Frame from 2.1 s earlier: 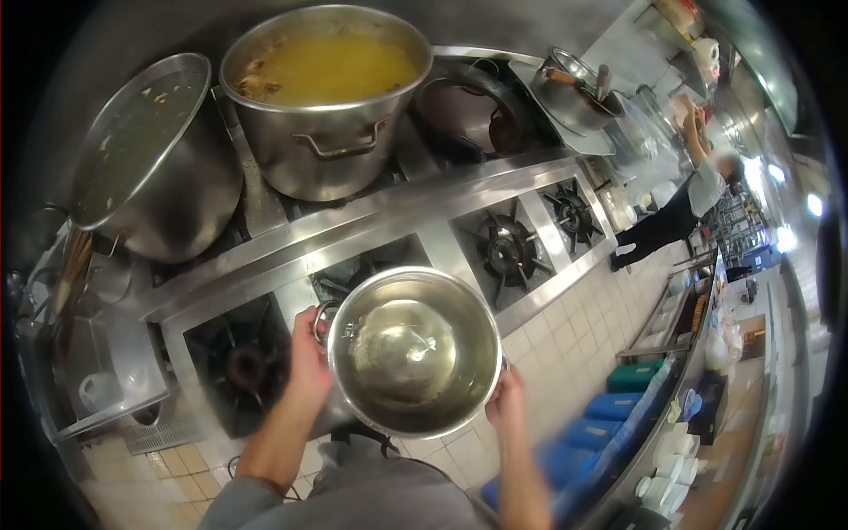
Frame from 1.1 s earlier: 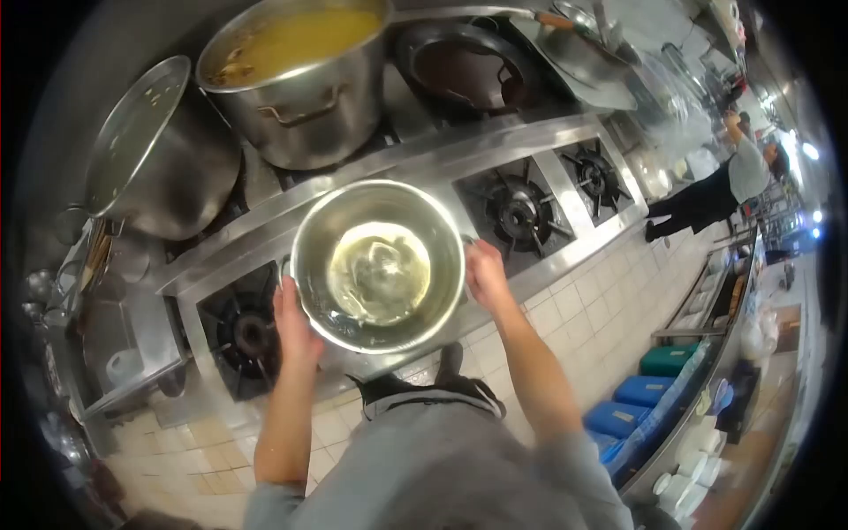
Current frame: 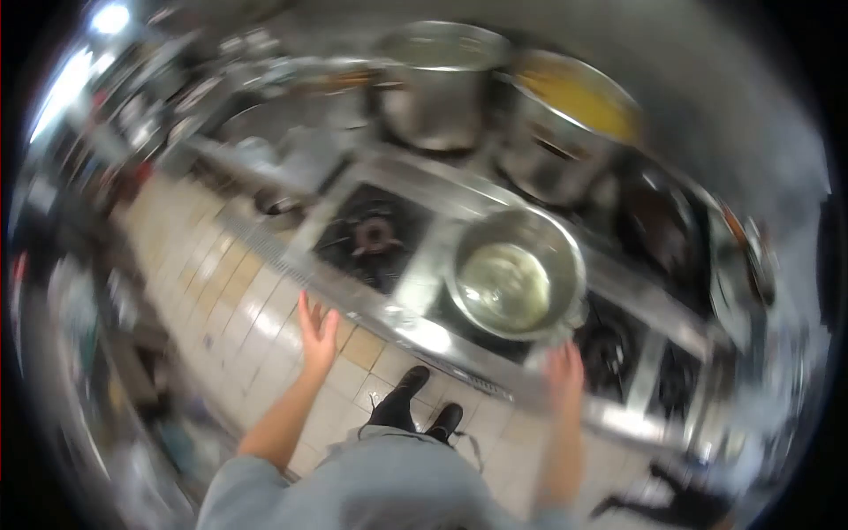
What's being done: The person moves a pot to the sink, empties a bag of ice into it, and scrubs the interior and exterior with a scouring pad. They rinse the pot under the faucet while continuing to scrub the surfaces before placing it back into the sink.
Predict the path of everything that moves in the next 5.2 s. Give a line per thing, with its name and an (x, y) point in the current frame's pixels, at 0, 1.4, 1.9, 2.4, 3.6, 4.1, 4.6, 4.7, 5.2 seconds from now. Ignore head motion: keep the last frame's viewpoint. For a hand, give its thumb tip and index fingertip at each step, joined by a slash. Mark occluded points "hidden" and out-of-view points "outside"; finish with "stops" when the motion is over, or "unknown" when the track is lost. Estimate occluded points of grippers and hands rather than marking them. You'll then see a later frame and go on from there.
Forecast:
left hand: (332, 314)/(303, 293) (159, 341)/(164, 342) (187, 368)/(193, 375) (128, 275)/(128, 281) (178, 168)/(179, 165) (209, 159)/(209, 158) (199, 168)/(198, 166) (199, 167)/(199, 164) (216, 146)/(217, 145)
right hand: (572, 350)/(564, 343) (272, 297)/(276, 303) (201, 190)/(205, 195) (172, 193)/(175, 193) (200, 152)/(205, 144) (208, 155)/(212, 147) stops

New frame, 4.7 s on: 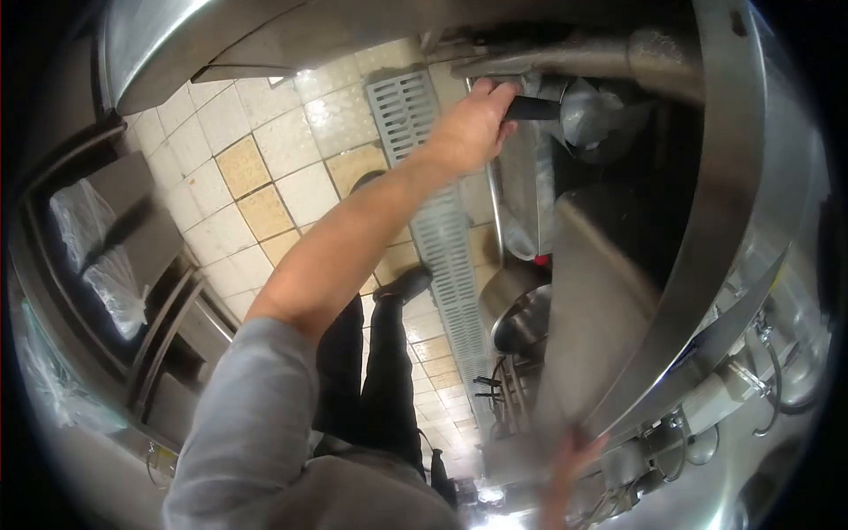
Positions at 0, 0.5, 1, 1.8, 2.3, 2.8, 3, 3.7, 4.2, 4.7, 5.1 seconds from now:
clear plastic bag with white contents: (594, 114) hidden hidden outside outside (688, 527) (693, 525) (691, 513) (680, 504) (697, 496) (714, 476)
left hand: (512, 129)/(515, 91) (633, 170)/(636, 150) (562, 158)/(562, 141) unknown
right hand: (574, 431)/(595, 425) (572, 430)/(599, 425) (572, 431)/(597, 422) outside/(617, 512) outside (648, 523)/(659, 513) (656, 519)/(671, 506) (671, 511)/(678, 501) (660, 515)/(666, 505) (673, 506)/(678, 495) (700, 490)/(705, 485)

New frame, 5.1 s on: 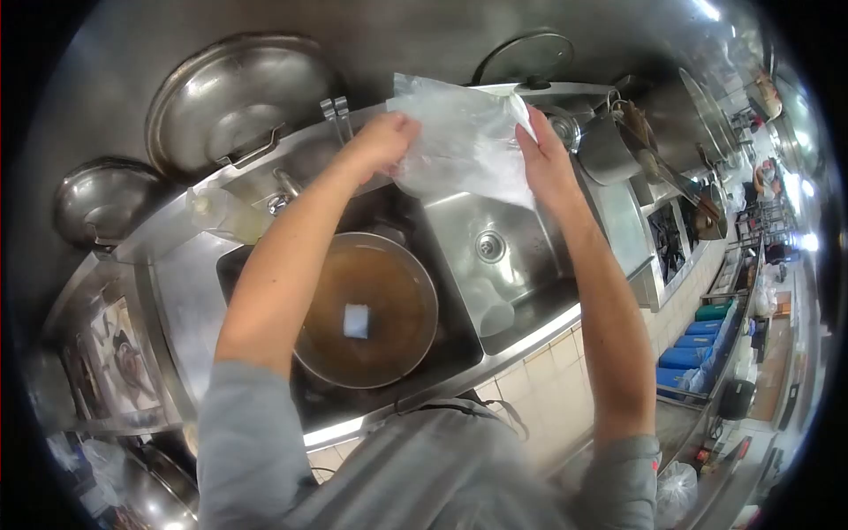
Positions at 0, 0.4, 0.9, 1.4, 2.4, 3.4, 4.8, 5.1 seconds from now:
clear plastic bag with white contents: (464, 140) (472, 126) (470, 115) (474, 118) (399, 279) (415, 300) (460, 109) (461, 105)
left hand: (420, 128)/(417, 134) (423, 119)/(420, 118) (422, 105)/(415, 104) (417, 105)/(413, 109) (349, 286)/(353, 287) (367, 288)/(361, 289) (411, 104)/(401, 108) (421, 89)/(412, 89)
right hand: (520, 128)/(520, 104) (519, 96)/(519, 82) (502, 79)/(500, 70) (520, 78)/(508, 80) (430, 251)/(430, 227) (462, 291)/(459, 292) (495, 70)/(501, 73) (494, 75)/(498, 76)

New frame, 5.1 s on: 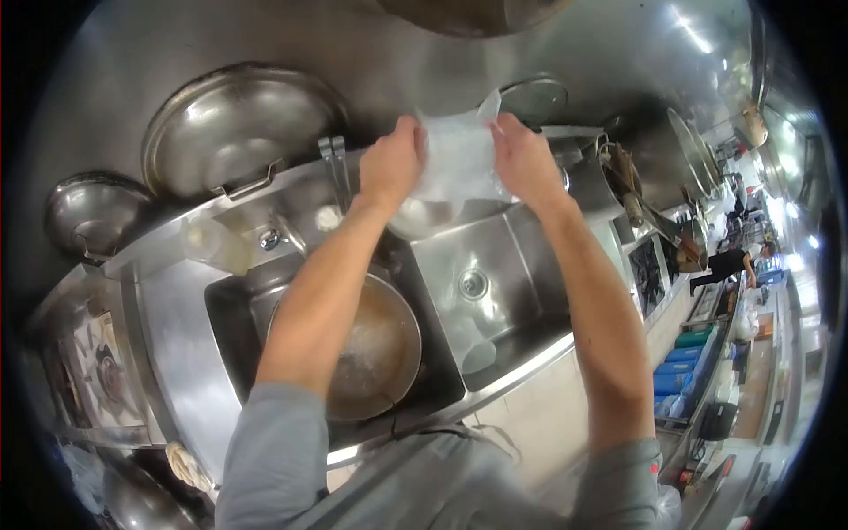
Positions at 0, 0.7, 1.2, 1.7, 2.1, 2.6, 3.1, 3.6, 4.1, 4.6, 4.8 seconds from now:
clear plastic bag with white contents: (458, 158) (467, 176) (414, 354) outside outside (259, 499) hidden hidden hidden hidden hidden
left hand: (420, 138)/(411, 136) (435, 131)/(424, 130) (406, 297)/(393, 289) outside outside (270, 507)/(273, 498) (256, 429)/(259, 419) (329, 512)/(327, 502) outside/(269, 518) (265, 379)/(260, 368) (275, 350)/(266, 337)
right hand: (494, 132)/(497, 132) (505, 170)/(503, 163) (440, 351)/(433, 345) (439, 418)/(427, 402) (427, 467)/(405, 460) (356, 461)/(340, 451) (355, 457)/(341, 448) (358, 462)/(344, 448) (358, 463)/(356, 449) (354, 419)/(354, 403) (355, 385)/(353, 364)

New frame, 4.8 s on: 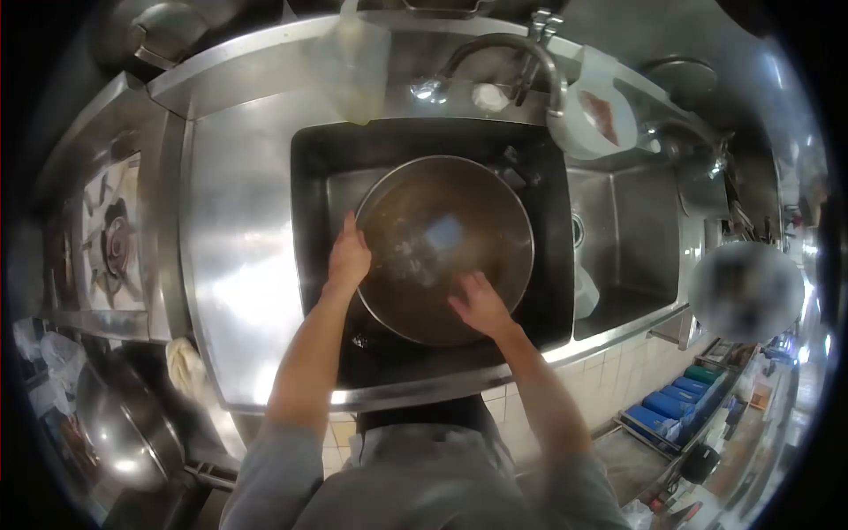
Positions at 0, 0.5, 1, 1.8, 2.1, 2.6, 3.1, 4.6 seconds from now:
blue scouring pad: (444, 233) (442, 217) (455, 261) (474, 333) (470, 301) (462, 244) (452, 184) (410, 294)
left hand: (362, 236)/(351, 219) (358, 219)/(355, 197) stops
right hand: (454, 302)/(459, 276) (449, 227)/(446, 203) (386, 284)/(382, 274) (479, 329)/(470, 325) (520, 303)/(517, 295) (445, 320)/(442, 317) (451, 175)/(452, 176) (422, 304)/(412, 280)

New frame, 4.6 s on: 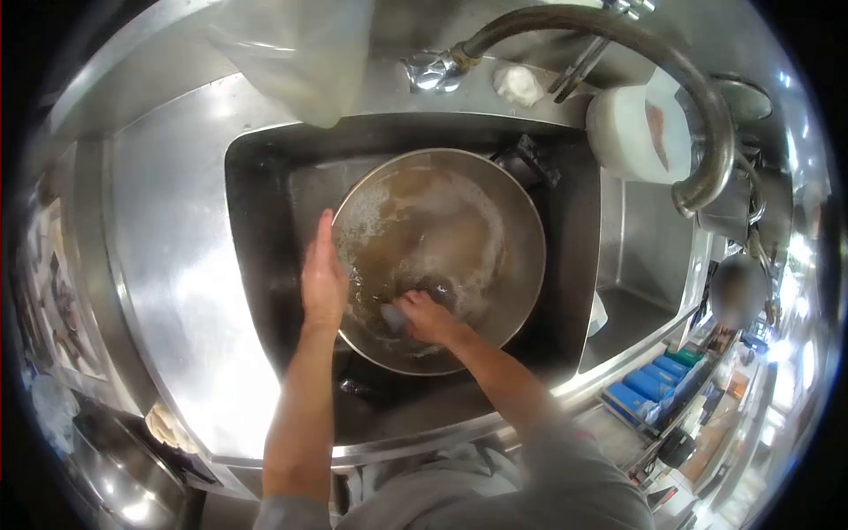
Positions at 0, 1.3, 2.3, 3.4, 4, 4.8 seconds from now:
blue scouring pad: (396, 314) (406, 284) (473, 208) (523, 246) (452, 180) hidden
right hand: (410, 325)/(398, 298) (420, 307)/(411, 284) (487, 231)/(480, 214) (544, 255)/(529, 249) (472, 204)/(469, 197) (514, 231)/(511, 225)

